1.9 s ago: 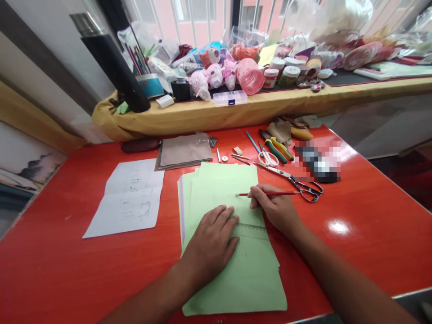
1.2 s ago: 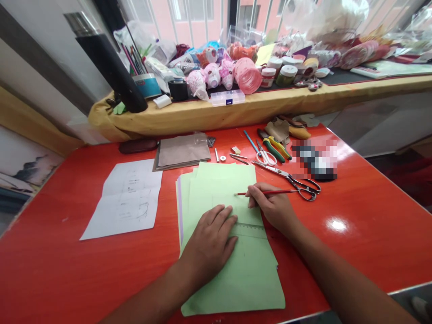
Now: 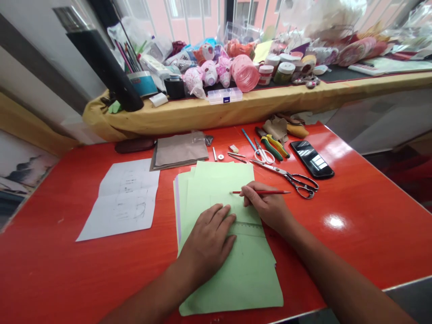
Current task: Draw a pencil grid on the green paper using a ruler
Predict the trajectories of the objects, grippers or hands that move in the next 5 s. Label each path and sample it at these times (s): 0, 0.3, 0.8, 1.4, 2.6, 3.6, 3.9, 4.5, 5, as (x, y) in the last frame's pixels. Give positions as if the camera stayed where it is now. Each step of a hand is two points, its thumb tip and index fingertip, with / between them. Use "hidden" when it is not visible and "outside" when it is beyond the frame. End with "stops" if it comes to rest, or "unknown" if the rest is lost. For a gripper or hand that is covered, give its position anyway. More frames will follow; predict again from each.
red pencil: (261, 192) (260, 192) (275, 187) (279, 186) (261, 178) (237, 188) (235, 188) (233, 190) (238, 191)
left hand: (231, 233)/(235, 217) (231, 233)/(236, 216) (231, 233)/(236, 217) (231, 232)/(236, 215) (234, 239)/(234, 217) (236, 244)/(233, 213) stops
right hand: (244, 185)/(244, 199) (245, 185)/(245, 198) (257, 177)/(251, 189) (262, 175)/(255, 187) (245, 170)/(241, 171) (223, 179)/(223, 194) (221, 181)/(221, 195) (220, 183)/(221, 197) (221, 184)/(223, 198)

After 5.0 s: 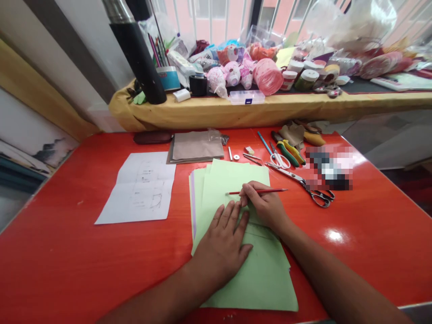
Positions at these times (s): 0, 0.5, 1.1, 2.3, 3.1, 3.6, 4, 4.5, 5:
red pencil: (257, 192) (252, 193) (253, 193) (246, 192) (254, 178) (247, 183) (261, 175) (256, 173) (262, 171)
right hand: (241, 183)/(240, 198) (240, 185)/(239, 199) (239, 185)/(239, 199) (234, 188)/(229, 195) (239, 169)/(231, 174) (232, 180)/(228, 184) (245, 167)/(240, 172) (240, 167)/(237, 171) (248, 162)/(242, 168)

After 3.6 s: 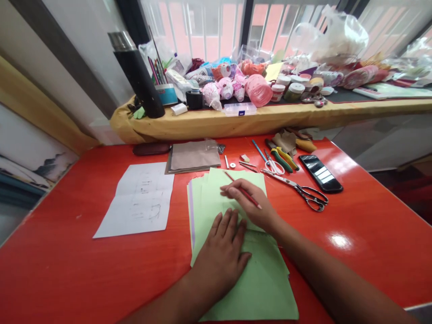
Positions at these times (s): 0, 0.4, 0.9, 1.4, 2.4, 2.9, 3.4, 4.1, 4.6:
red pencil: (243, 191) (256, 182) (251, 181) (256, 179) (223, 195) (273, 200) (301, 231) (304, 238) (335, 243)
clear plastic ruler: (252, 235) (254, 237) (253, 237) (252, 237) (251, 235) (257, 236) (252, 229) (259, 244) (259, 252)
green paper sheet with pencil lines: (242, 250) (242, 250) (242, 250) (242, 250) (242, 250) (244, 249) (244, 242) (250, 240) (247, 235)
left hand: (248, 251)/(246, 219) (247, 251)/(246, 221) (247, 251)/(245, 222) (246, 250)/(246, 222) (247, 250)/(245, 221) (247, 247)/(246, 220) (245, 240)/(244, 214) (237, 260)/(245, 244) (240, 253)/(239, 246)
right hand: (228, 188)/(225, 192) (240, 176)/(236, 180) (236, 175)/(233, 179) (243, 171)/(239, 176) (210, 200)/(211, 199) (256, 200)/(252, 202) (286, 236)/(278, 229) (294, 238)/(281, 233) (321, 233)/(302, 235)

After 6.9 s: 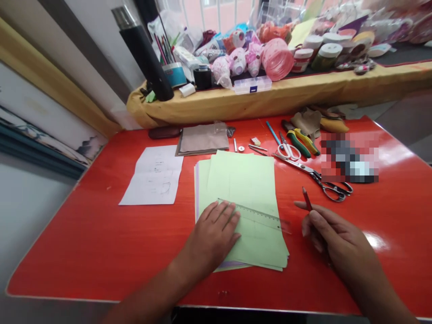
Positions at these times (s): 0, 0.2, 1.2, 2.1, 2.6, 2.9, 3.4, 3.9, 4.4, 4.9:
red pencil: (315, 223) (314, 220) (310, 217) (326, 236) (325, 236) (321, 233) (310, 230) (316, 233) stops
clear plastic ruler: (254, 216) (253, 225) (257, 243) (253, 232) (252, 232) (252, 231) (252, 228) stops
left hand: (239, 231)/(240, 214) (239, 245)/(241, 229) (233, 253)/(242, 247) (232, 245)/(242, 237) (233, 246)/(243, 238) (233, 247)/(243, 236) (231, 246)/(243, 232) stops
right hand: (308, 209)/(300, 217) (308, 208)/(307, 228) (305, 209)/(299, 198) (315, 210)/(301, 208) (316, 210)/(302, 209) (316, 212)/(305, 206) (311, 213)/(300, 207) (313, 213)/(302, 207) (314, 212)/(303, 209) (310, 210)/(301, 209)

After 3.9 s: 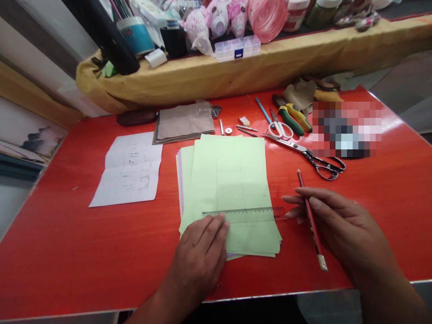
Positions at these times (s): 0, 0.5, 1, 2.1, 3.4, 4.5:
red pencil: (311, 219) (314, 220) (313, 219) (322, 218) (288, 219) (283, 218)
left hand: (219, 239)/(230, 223) (219, 239)/(232, 223) (217, 241)/(231, 225) (211, 246)/(220, 227) (211, 242)/(217, 223) (211, 242)/(218, 223)
right hand: (308, 197)/(296, 191) (310, 196)/(297, 193) (305, 194)/(294, 193) (311, 193)/(303, 189) (275, 192)/(270, 190) (272, 190)/(268, 189)

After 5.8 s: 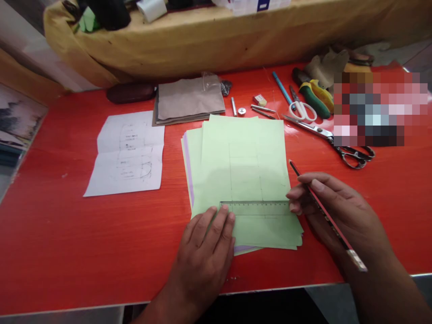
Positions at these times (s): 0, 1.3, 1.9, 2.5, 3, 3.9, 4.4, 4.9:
red pencil: (326, 214) (332, 206) (361, 189) (366, 184) (367, 181) (372, 177) stops
right hand: (312, 181)/(302, 181) (317, 182)/(307, 170) (319, 185)/(316, 175) (318, 184)/(315, 176) (316, 183)/(313, 177) (319, 181)/(315, 175) (322, 182)/(317, 176) (322, 183)/(316, 175)

